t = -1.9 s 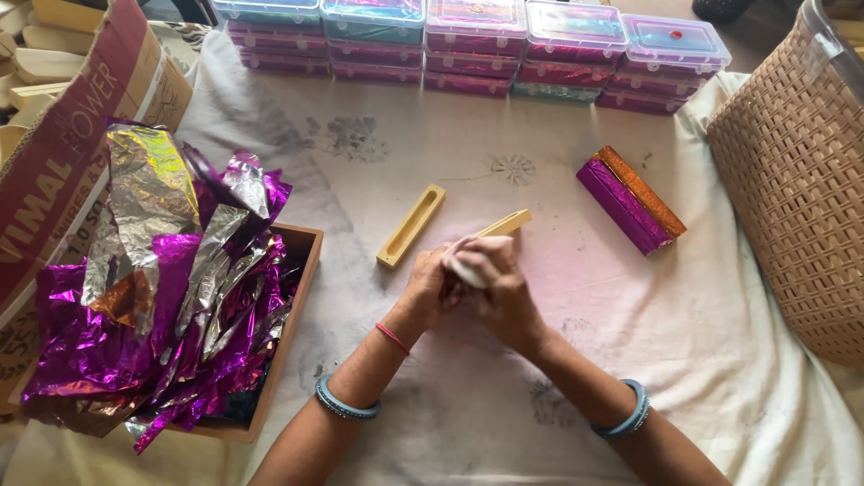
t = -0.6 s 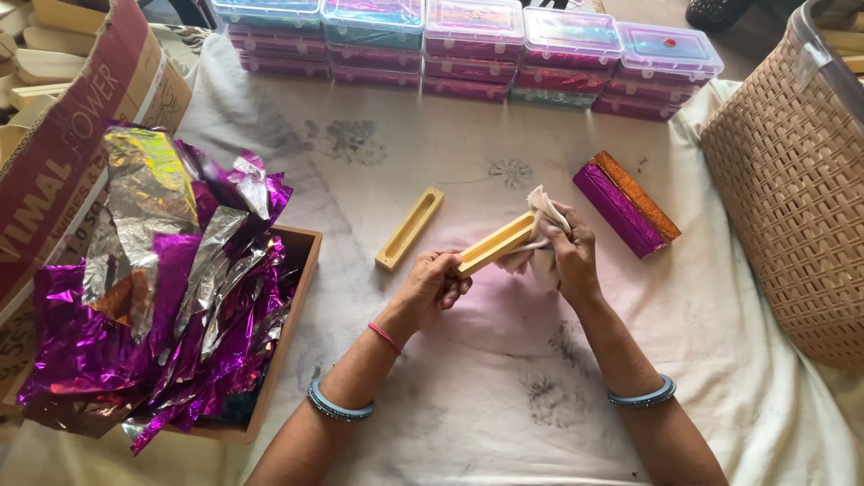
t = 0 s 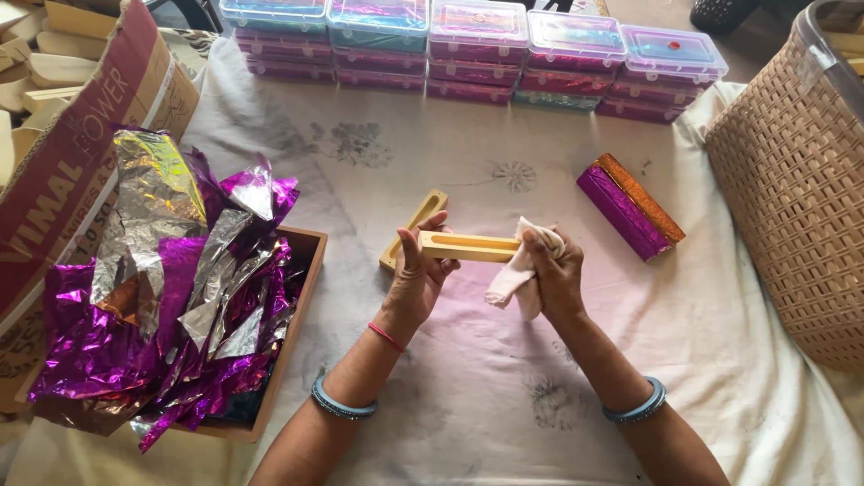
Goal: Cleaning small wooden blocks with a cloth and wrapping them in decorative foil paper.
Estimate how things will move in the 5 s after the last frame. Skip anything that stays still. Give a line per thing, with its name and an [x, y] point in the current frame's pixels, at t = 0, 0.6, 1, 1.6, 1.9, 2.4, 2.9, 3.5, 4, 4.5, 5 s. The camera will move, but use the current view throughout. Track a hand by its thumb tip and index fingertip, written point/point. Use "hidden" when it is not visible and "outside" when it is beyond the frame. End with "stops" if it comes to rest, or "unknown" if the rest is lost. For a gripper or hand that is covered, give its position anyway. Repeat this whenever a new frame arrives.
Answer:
grooved wooden block: [470, 247] [446, 263] [463, 287] [457, 284] [446, 271] [450, 273] [473, 301] [457, 278] [443, 260] [453, 331] [450, 264]
pale pink cloth: [522, 270] [474, 313] [480, 291] [479, 284] [465, 293] [478, 279] [499, 272] [467, 291] [461, 315] [481, 286] [446, 342]
left hand: [396, 231]/[442, 215] [423, 233]/[457, 243] [462, 247]/[485, 252] [465, 248]/[485, 246] [447, 239]/[462, 248] [443, 236]/[469, 248] [497, 275]/[504, 282] [460, 248]/[474, 255] [432, 235]/[447, 232] [477, 259]/[499, 271] [436, 239]/[447, 259]
right hand: [528, 235]/[527, 246] [476, 276]/[472, 278] [483, 273]/[484, 254] [478, 273]/[479, 247] [454, 301]/[453, 275] [482, 268]/[483, 252] [499, 247]/[501, 228] [467, 271]/[472, 266] [458, 290]/[459, 274] [493, 260]/[501, 242] [441, 334]/[433, 303]

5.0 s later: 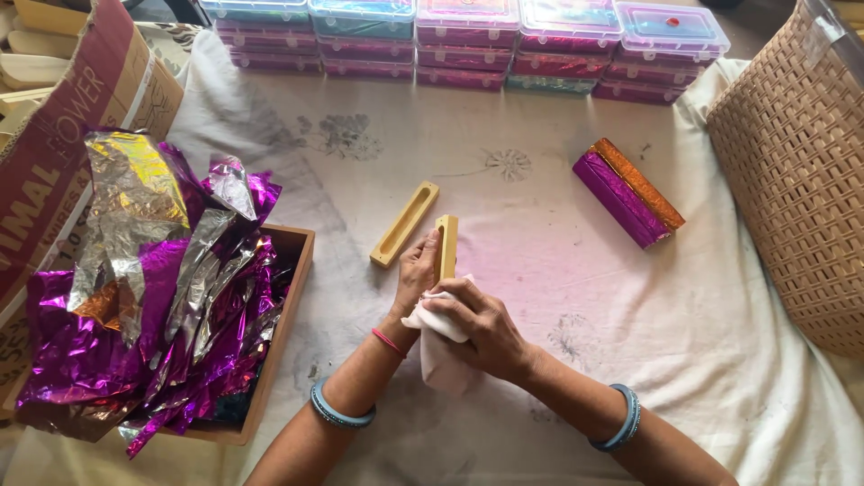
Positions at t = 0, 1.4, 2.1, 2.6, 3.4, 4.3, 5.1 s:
grooved wooden block: [447, 257] [458, 308] [433, 260] [505, 236] [498, 218] [490, 246] [495, 240]
pale pink cloth: [441, 337] [496, 274] [455, 302] [544, 237] [482, 261] [501, 251] [539, 255]
left hand: [432, 232]/[444, 252] [476, 254]/[485, 268] [413, 232]/[417, 226] [460, 244]/[479, 236] [449, 240]/[481, 236] [461, 246]/[477, 270] [470, 254]/[485, 270]
right hand: [437, 329]/[428, 298] [493, 247]/[506, 247] [443, 319]/[446, 287] [552, 216]/[557, 210] [467, 279]/[462, 242] [496, 249]/[497, 232] [534, 258]/[539, 229]

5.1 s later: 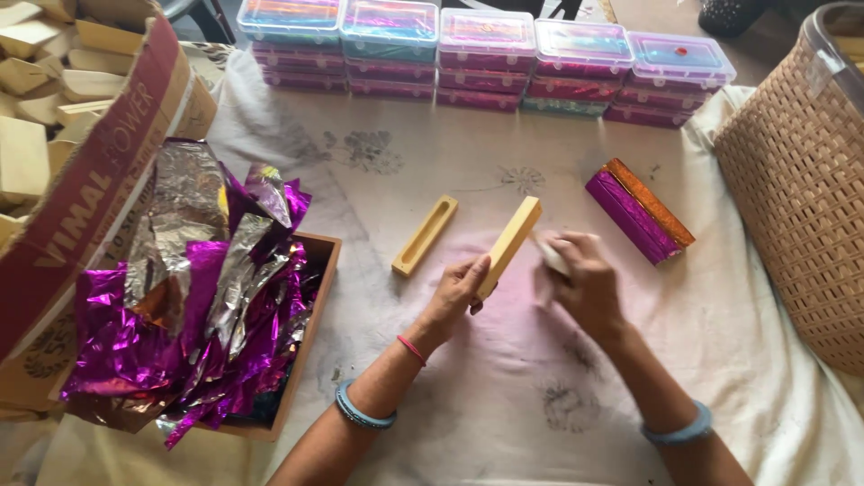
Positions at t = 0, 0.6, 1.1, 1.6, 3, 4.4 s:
grooved wooden block: [508, 247] [511, 261] [548, 254] [563, 253] [513, 280] [565, 255]
grooved wooden block: [424, 235] [424, 235] [431, 228] [491, 255] [507, 291] [560, 261]
pale pink cloth: [551, 259] [727, 333] stops
left hand: [484, 260]/[498, 277] [488, 264]/[492, 289] [453, 240]/[436, 219] [483, 269]/[469, 229] [507, 293]/[500, 270] [492, 287]/[489, 274]
right hand: [545, 265]/[550, 237] [609, 306]/[623, 255] [543, 280]/[557, 257] [559, 267]/[578, 234] [520, 305]/[521, 263] [561, 266]/[581, 242]

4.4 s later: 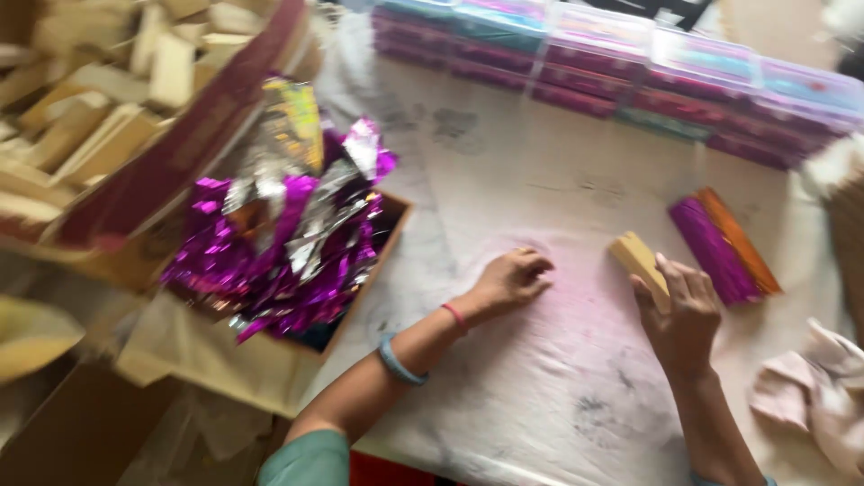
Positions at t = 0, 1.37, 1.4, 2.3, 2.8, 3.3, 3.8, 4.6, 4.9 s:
grooved wooden block: [640, 267] [662, 281] stops
grooved wooden block: [632, 273] [655, 288] stops
pile of purple and silver foil sheets: [286, 223] [286, 223] [286, 223] [286, 223] [277, 223] [278, 220] [280, 214] [277, 214] [282, 204]
left hand: [550, 283]/[550, 270] [207, 174]/[195, 187] [207, 177]/[195, 190] [194, 197]/[191, 198] [338, 237]/[307, 186] [347, 243]/[341, 210] [348, 244]/[343, 209] [359, 245]/[333, 192] [361, 301]/[357, 215]
right hand: [631, 278]/[660, 259] [597, 300]/[602, 282] [597, 300]/[602, 282] [600, 303]/[604, 289] [597, 301]/[599, 283] [472, 249]/[469, 229] [399, 160]/[398, 163] [376, 273]/[370, 238] [383, 248]/[377, 227]

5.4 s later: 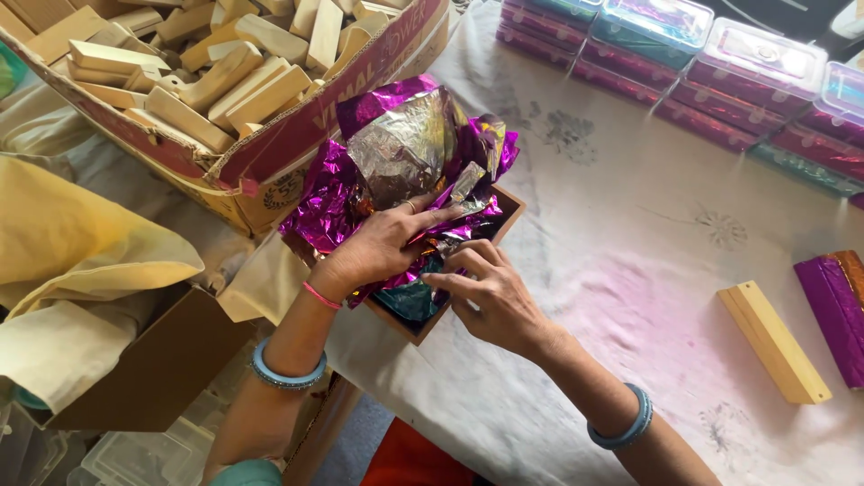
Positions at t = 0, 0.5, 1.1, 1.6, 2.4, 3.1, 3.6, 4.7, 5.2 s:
blue and silver foil sheet: [409, 297] [424, 290] [574, 311] [614, 300] [656, 256] [658, 263] [634, 291] [632, 286] [621, 273]
left hand: [431, 242]/[463, 206] [431, 247]/[460, 205] [433, 250]/[468, 211] [586, 382]/[632, 294] [618, 253]/[620, 258] [586, 242]/[584, 242] [632, 222]/[638, 209] [635, 330]/[635, 269] [634, 339]/[625, 265]
right hand: [451, 297]/[426, 280] [469, 281]/[467, 274] [636, 312]/[631, 301] [661, 328]/[660, 314] [657, 323]/[679, 287] [728, 293]/[718, 303] [708, 294]/[693, 308] [671, 307]/[670, 290] [626, 266]/[647, 236]

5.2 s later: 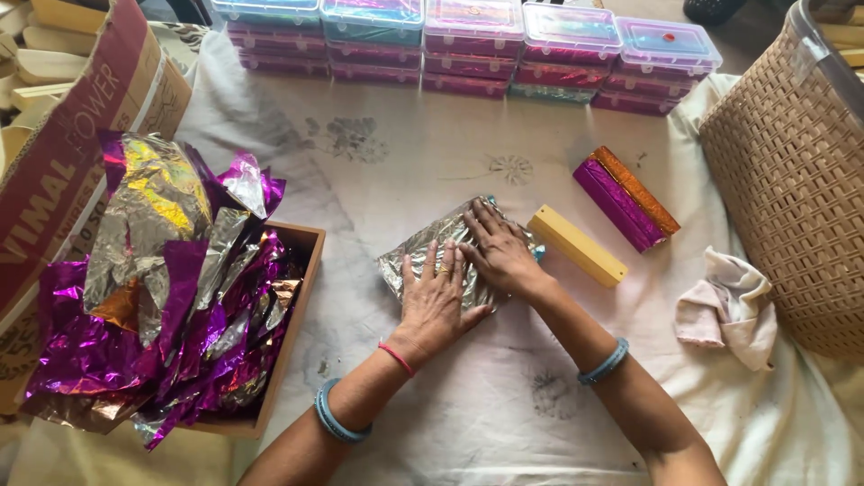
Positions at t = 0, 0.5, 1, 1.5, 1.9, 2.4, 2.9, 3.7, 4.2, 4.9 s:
pale pink cloth: [726, 309] [726, 309] [726, 309] [726, 309] [726, 309] [726, 309] [726, 309] [705, 297] [482, 244] [464, 211]
blue and silver foil sheet: [456, 259] [471, 283] [466, 275] [458, 268] [464, 267] [459, 264] [469, 279] stops
left hand: [491, 311]/[458, 248] [481, 275]/[463, 269] [479, 248]/[472, 214] [435, 223]/[416, 196] [457, 205]/[453, 187] [414, 191]/[408, 190] [490, 312]/[480, 245] [492, 316]/[482, 248] [490, 319]/[456, 239] [489, 318]/[453, 234]
right hand: [461, 247]/[468, 212] [454, 270]/[445, 233] [475, 273]/[477, 238] [477, 277]/[482, 237] [476, 277]/[481, 238] [476, 279]/[477, 240] [496, 284]/[508, 238] [706, 305]/[711, 295] [487, 257]/[485, 236] [470, 229]/[454, 212]

